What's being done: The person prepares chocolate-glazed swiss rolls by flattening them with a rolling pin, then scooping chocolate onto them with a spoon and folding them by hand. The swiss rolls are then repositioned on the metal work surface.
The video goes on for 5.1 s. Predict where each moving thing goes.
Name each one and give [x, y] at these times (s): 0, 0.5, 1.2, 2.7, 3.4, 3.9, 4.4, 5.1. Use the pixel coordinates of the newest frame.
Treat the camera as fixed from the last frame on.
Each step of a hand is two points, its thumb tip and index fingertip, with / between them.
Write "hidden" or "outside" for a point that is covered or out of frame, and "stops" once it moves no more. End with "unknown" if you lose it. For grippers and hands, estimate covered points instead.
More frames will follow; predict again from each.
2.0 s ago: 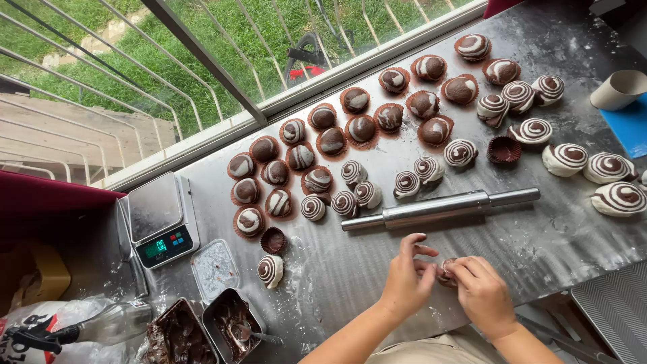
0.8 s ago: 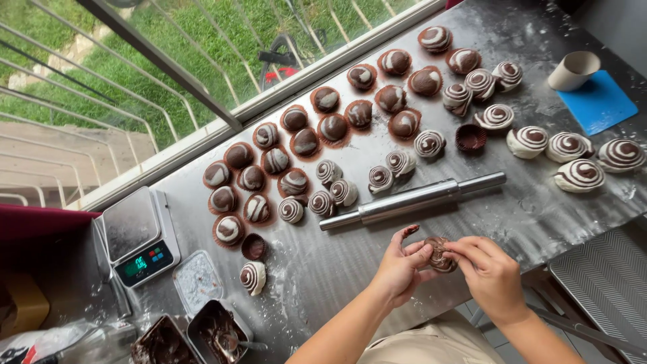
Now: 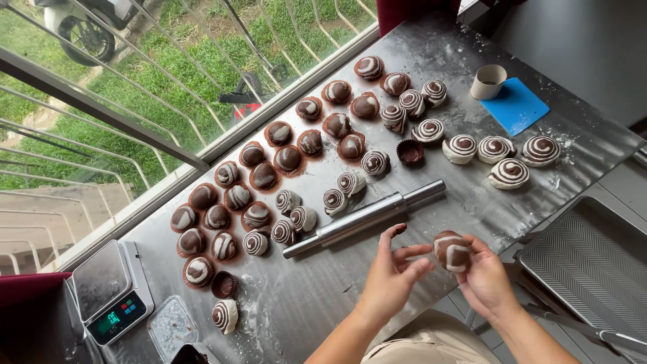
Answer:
brown and white marbled dough ball: [452, 252] [455, 250] [450, 246] [438, 241] [399, 251] [372, 253] [352, 255] [407, 254]
brown paper cupcake liner: hidden hidden hidden hidden hidden [380, 136] [395, 236] [421, 254]
left hand: [426, 261]/[406, 227] [465, 268]/[435, 211] [467, 267]/[429, 215] [454, 256]/[413, 212] [396, 256]/[372, 231] unknown
right hand: [459, 247]/[451, 238] [464, 258]/[453, 242] [455, 244]/[444, 235] [458, 250]/[449, 234] [429, 183]/[427, 171] [383, 144]/[382, 143] [402, 256]/[396, 250] [422, 272]/[419, 265]

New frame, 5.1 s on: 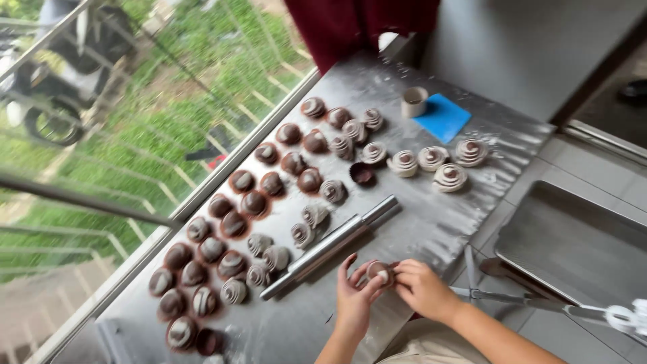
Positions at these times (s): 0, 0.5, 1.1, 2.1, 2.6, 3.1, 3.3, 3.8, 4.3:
brown and white marbled dough ball: [379, 273] [385, 278] [387, 276] [391, 271] [392, 272] [396, 272] [396, 274] [403, 280] [401, 288]
brown paper cupcake liner: [392, 271] [394, 280] [386, 273] [390, 274] [392, 276] [396, 276] [395, 270] [405, 284] [402, 292]
left hand: [379, 277]/[356, 256] [393, 284]/[363, 254] [397, 286]/[370, 252] [384, 281]/[362, 246] [379, 283]/[364, 251] [372, 272]/[356, 252] [373, 272]/[359, 254] [388, 272]/[363, 245] [379, 277]/[362, 247]
right hand: [396, 289]/[392, 283] [400, 295]/[393, 263] [400, 290]/[389, 260] [405, 282]/[391, 263] [406, 278]/[399, 262] [412, 266]/[415, 263] [412, 262]/[410, 264] [419, 260]/[401, 262] [413, 267]/[395, 276]

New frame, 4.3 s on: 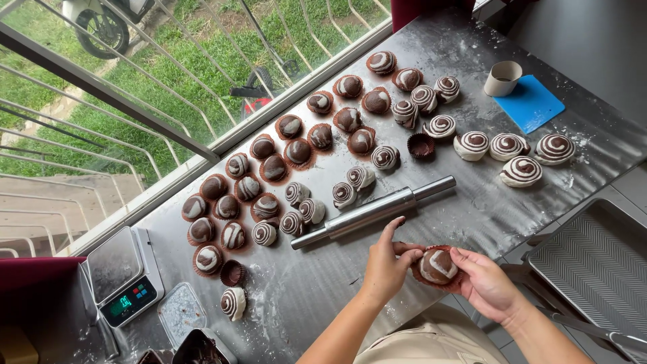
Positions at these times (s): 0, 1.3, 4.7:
brown and white marbled dough ball: [438, 266] [330, 189] [322, 175]
brown paper cupcake liner: [438, 270] [329, 194] [322, 178]
chocolate and white spiral dough slice: [296, 194] [296, 194] [345, 260]
left hand: [418, 251]/[404, 217] [292, 311]/[273, 299] [354, 269]/[332, 229]
right hand: [455, 248]/[431, 253] [328, 171]/[333, 180] [484, 347]/[490, 352]

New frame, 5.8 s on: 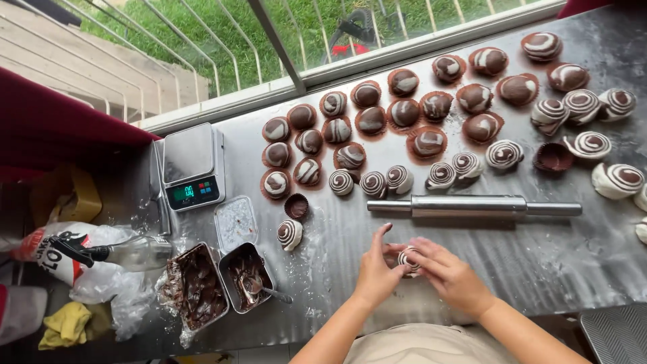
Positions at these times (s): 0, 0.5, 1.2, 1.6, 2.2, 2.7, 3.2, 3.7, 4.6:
chocolate and white spiral dough slice: [410, 260] [402, 261] [391, 262] [391, 262] [391, 262] [412, 278] [399, 247] [399, 247] [407, 254]
steel rolling pin: [469, 206] [466, 197] [462, 207] [416, 248] [406, 275] [438, 291] [448, 279] [412, 256] [432, 284]
left hand: [408, 265]/[391, 225] [456, 242]/[461, 216] [393, 201]/[390, 189] [351, 239]/[343, 217] [345, 265]/[326, 236] [411, 272]/[413, 238] [375, 247]/[365, 217] [342, 243]/[340, 224] [404, 245]/[401, 211]
right hand: [423, 270]/[412, 248] [509, 203]/[505, 198] [505, 199]/[510, 202] [473, 222]/[467, 223] [452, 252]/[456, 252] [470, 270]/[471, 265] [511, 254]/[509, 251] [464, 234]/[467, 235] [481, 257]/[481, 253]

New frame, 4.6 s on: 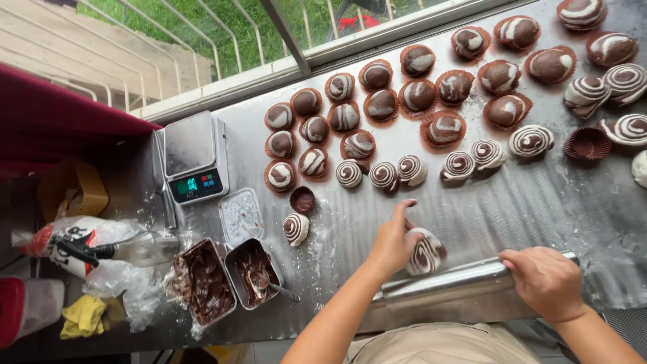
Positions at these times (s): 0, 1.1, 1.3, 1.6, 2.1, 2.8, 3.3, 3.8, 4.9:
chocolate and white spiral dough slice: [424, 252] [400, 248] [400, 248] [400, 248] [400, 248] [441, 241] [438, 247] stops
steel rolling pin: [450, 282] [418, 268] [421, 275] [417, 244] [440, 298] [456, 294] [437, 254] [443, 261] [485, 302]
left hand: [420, 240]/[417, 204] [346, 261]/[341, 240] [351, 271]/[343, 247] [349, 230]/[331, 209] [381, 260]/[360, 220] [422, 264]/[403, 213] [369, 241]/[363, 221] [374, 256]/[367, 233] [409, 262]/[393, 233]
right hand: [506, 256]/[505, 253] [470, 247]/[475, 249] [476, 257]/[481, 258] [474, 222]/[477, 221] [490, 272]/[496, 271] [512, 264]/[516, 260] [486, 218]/[488, 215] [497, 238]/[502, 240] [550, 271]/[550, 269]

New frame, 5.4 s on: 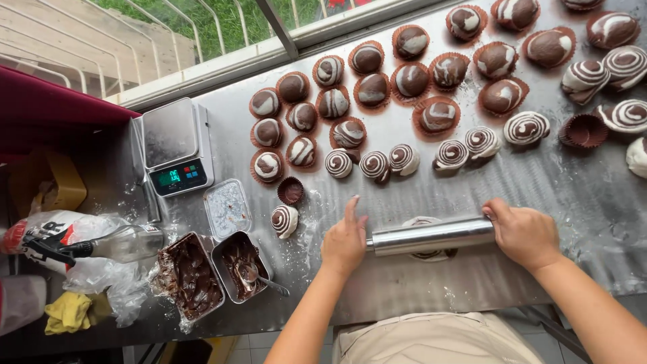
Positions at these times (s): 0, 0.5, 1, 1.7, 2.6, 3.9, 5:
chocolate and white spiral dough slice: [430, 240] [430, 240] [430, 240] [430, 240] [439, 263] [383, 267] [236, 295]
steel rolling pin: [433, 236] [444, 277] [445, 271] [436, 218] [482, 203] [482, 203] hidden
metal spoon: [266, 282] [266, 282] [266, 282] [266, 282] [266, 282] [266, 282] [142, 270]
left hand: [364, 222]/[355, 198] [377, 256]/[367, 230] [376, 255]/[370, 233] [371, 192]/[364, 174] [421, 241]/[409, 207] [371, 300]/[392, 279] [173, 327]/[142, 327]
right hand: [489, 214]/[493, 215] [505, 249]/[508, 248] [505, 248]/[507, 251] [496, 202]/[496, 202] [453, 245]/[451, 219] [416, 295]/[402, 277] [166, 271]/[156, 269]

